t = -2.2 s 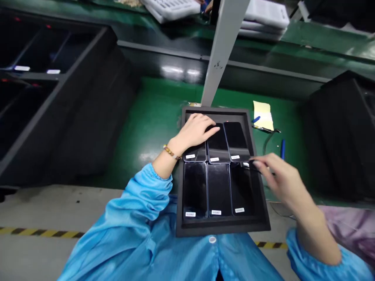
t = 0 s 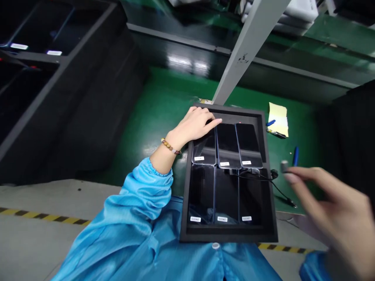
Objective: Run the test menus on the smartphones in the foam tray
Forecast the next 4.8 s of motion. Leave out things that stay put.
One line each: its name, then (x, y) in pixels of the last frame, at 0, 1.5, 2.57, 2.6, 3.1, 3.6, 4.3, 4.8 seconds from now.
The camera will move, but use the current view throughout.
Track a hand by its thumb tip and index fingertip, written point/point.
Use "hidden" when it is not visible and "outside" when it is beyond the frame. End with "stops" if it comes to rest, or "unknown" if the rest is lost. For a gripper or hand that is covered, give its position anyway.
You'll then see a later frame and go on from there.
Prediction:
short black adapter cable: (285, 169) hidden hidden hidden hidden hidden (275, 186) (275, 186)
left hand: (222, 120)/(215, 124) (216, 135)/(216, 124) stops
right hand: (284, 181)/(285, 175) (249, 145)/(260, 136) (240, 143)/(252, 138) (240, 143)/(253, 139) (241, 145)/(255, 136) (230, 155)/(244, 135) (219, 140)/(239, 129) (219, 141)/(239, 134)

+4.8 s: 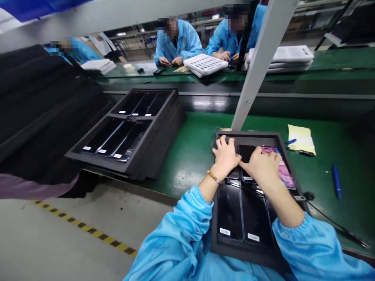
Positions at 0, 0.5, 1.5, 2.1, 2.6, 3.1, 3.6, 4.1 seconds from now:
left hand: (238, 156)/(235, 141) (224, 150)/(225, 145) (223, 149)/(224, 144) (220, 154)/(225, 154) (222, 154)/(225, 155) (221, 154)/(224, 154) (221, 154)/(224, 156) (221, 154)/(224, 157)
right hand: (241, 158)/(260, 153) (242, 159)/(263, 147) (292, 160)/(284, 148) (297, 166)/(287, 153) (294, 165)/(279, 159) (296, 167)/(280, 159) (301, 173)/(284, 168) (297, 168)/(282, 160)

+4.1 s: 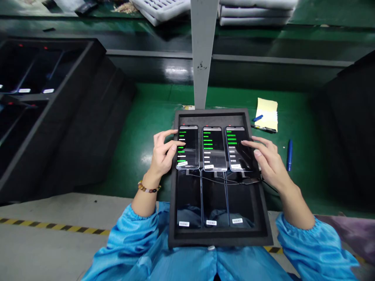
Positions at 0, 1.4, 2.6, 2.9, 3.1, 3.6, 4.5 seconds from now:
left hand: (175, 145)/(184, 146) (176, 144)/(184, 142) (176, 143)/(183, 137) (175, 144)/(182, 138) (173, 145)/(183, 144) (175, 145)/(185, 143) (175, 160)/(185, 158)
right hand: (256, 153)/(244, 144) (225, 152)/(216, 142) (224, 167)/(214, 160) (227, 157)/(216, 150) (226, 152)/(216, 146) (226, 153)/(215, 148) (240, 156)/(228, 151)

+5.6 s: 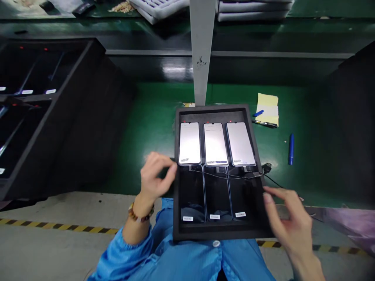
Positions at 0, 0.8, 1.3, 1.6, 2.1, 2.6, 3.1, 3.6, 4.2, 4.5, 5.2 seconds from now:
left hand: (177, 165)/(177, 168) (211, 196)/(208, 173) (214, 203)/(210, 177) (206, 213)/(205, 208) (189, 170)/(192, 161) (191, 167)/(194, 157) (190, 155)/(192, 145) (190, 153)/(194, 141) (182, 172)/(182, 174) (187, 177)/(192, 170) (189, 170)/(193, 171)
right hand: (264, 197)/(264, 189) (242, 194)/(249, 182) (244, 210)/(254, 188) (236, 204)/(249, 187) (252, 176)/(250, 160) (253, 166)/(248, 152) (238, 160)/(229, 147) (259, 156)/(253, 142) (245, 178)/(251, 171) (241, 176)/(247, 171) (240, 170)/(246, 172)

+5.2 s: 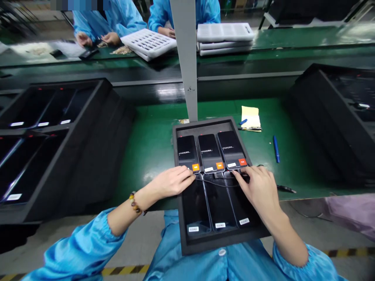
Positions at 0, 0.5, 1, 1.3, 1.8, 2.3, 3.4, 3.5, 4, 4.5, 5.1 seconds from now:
blue pen: (276, 148) (276, 148) (276, 148) (276, 148) (276, 148) (276, 148) (276, 148) (280, 148) (297, 147) (239, 117) (247, 123)
short black adapter cable: (280, 187) (276, 187) (275, 158) (265, 156) stops
short black adapter cable: (230, 177) (230, 177) (230, 177) (221, 178) (225, 182) (269, 174) (257, 149) stops
thin black adapter cable: (217, 184) (217, 184) (215, 184) (204, 179) (207, 182) (264, 182) (257, 161) (258, 160) (258, 160) (258, 160) hidden
left hand: (190, 178)/(194, 178) (190, 178)/(194, 179) (190, 179)/(195, 180) (189, 178)/(194, 179) (193, 182)/(198, 182) (229, 165)/(238, 155) (173, 150)/(173, 148) (173, 151)/(173, 149) (173, 151)/(174, 149) (173, 151)/(174, 151) (181, 148)/(179, 140)
right hand: (235, 172)/(241, 174) (237, 172)/(240, 174) (264, 146)/(271, 148) (213, 179)/(220, 180) (215, 178)/(219, 186) (264, 143)/(264, 140) (261, 129)/(267, 125) (278, 133)/(288, 130) (293, 146)/(299, 142) (238, 117)/(234, 109) (239, 145)/(233, 137)

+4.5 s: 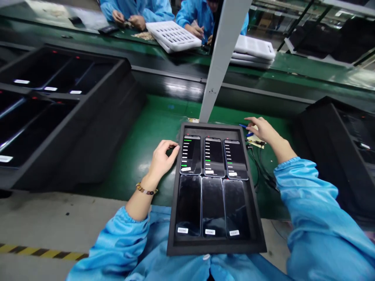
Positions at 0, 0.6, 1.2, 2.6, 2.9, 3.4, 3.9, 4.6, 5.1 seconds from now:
blue pen: (248, 129) (254, 136) stops
left hand: (178, 147)/(179, 147) (187, 146)/(186, 138) (189, 155)/(192, 158) (187, 144)/(191, 144) (198, 156)/(202, 152) (202, 157)/(208, 152) (187, 145)/(192, 144) (183, 146)/(189, 145) (185, 149)/(189, 148)
right hand: (246, 128)/(244, 120) (245, 156)/(240, 147) (238, 160)/(224, 165) (253, 155)/(240, 150) (253, 158)/(238, 158) (258, 160)/(241, 158) (247, 162)/(235, 158) (225, 173)/(216, 169) (246, 166)/(234, 160)

